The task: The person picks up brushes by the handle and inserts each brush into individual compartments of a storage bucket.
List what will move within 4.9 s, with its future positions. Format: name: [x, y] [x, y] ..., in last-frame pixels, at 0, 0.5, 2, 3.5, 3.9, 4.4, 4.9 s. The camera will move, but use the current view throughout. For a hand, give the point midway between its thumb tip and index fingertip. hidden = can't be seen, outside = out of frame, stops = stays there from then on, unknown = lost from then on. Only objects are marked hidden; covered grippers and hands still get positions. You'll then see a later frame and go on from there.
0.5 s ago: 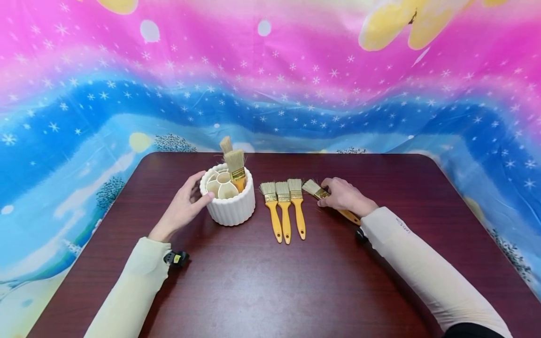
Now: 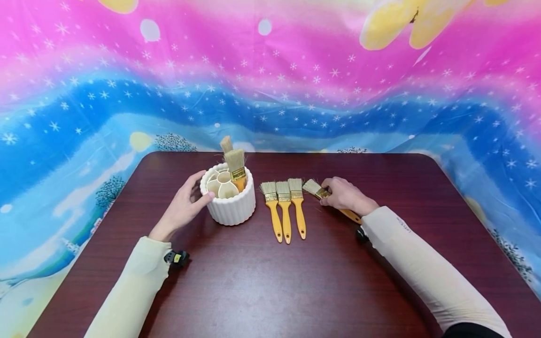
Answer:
yellow-handled paintbrush: [330, 200] [330, 199] [331, 195] [318, 185] [313, 181] [307, 178] [301, 174]
right hand: [325, 195] [325, 195] [327, 190] [316, 180] [311, 177] [306, 174] [300, 170]

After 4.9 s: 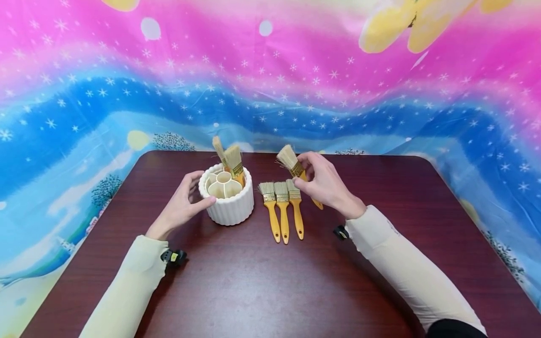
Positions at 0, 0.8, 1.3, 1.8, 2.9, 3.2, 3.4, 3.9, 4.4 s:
yellow-handled paintbrush: [300, 175] [285, 168] [277, 166] [270, 163] [252, 156] [248, 154] [246, 151] [238, 147] [238, 155]
right hand: [299, 170] [283, 164] [275, 162] [268, 159] [250, 152] [246, 150] [243, 148] [237, 142] [237, 148]

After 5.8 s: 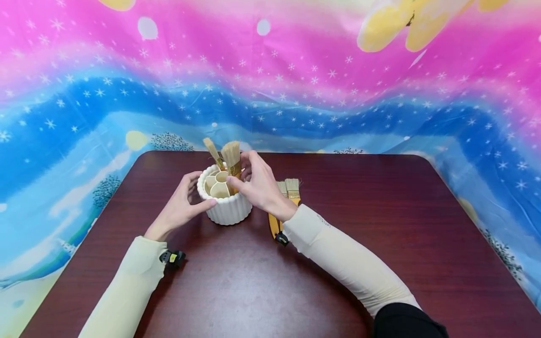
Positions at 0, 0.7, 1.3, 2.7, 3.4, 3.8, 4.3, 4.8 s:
right hand: [234, 169] [233, 176] [233, 181] [240, 183] [251, 182] [258, 181] [266, 180] [274, 180]

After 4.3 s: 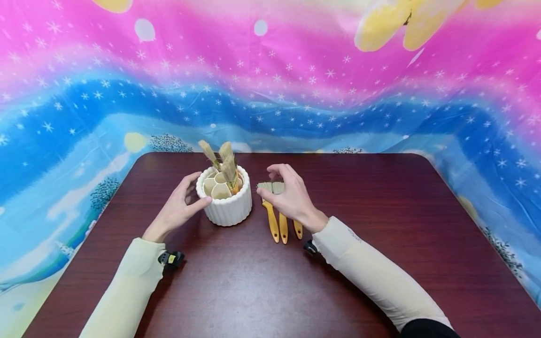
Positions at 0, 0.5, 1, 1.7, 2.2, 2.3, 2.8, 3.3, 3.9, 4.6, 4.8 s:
yellow-handled paintbrush: [298, 225] [298, 225] [298, 225] [298, 225] [298, 225] [298, 225] [298, 225] [294, 207] [293, 207] [301, 205] [302, 205]
right hand: [265, 180] [272, 181] [279, 179] [286, 182] [291, 185] [292, 186] [293, 191] [294, 197] [294, 200] [302, 198] [301, 198]

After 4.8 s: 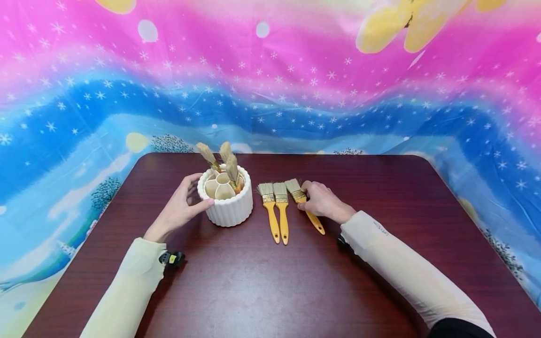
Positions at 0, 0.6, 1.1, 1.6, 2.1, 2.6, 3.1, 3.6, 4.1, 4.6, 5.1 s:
yellow-handled paintbrush: [304, 205] [305, 203] [308, 201] [309, 201] [309, 198] [308, 191] [307, 190] [304, 186] [300, 183] [294, 180] [291, 179]
right hand: [302, 198] [301, 199] [302, 197] [303, 198] [304, 194] [305, 186] [303, 185] [301, 181] [297, 179] [293, 176] [289, 174]

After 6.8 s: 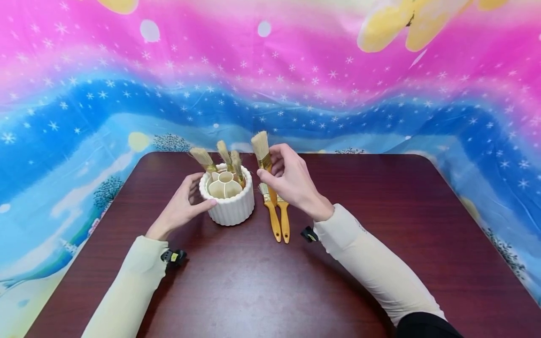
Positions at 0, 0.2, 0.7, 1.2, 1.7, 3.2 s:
yellow-handled paintbrush: [266, 167] [263, 165] [254, 160] [250, 156] [246, 167] [234, 187]
right hand: [266, 162] [262, 161] [256, 156] [253, 156] [248, 166] [236, 186]

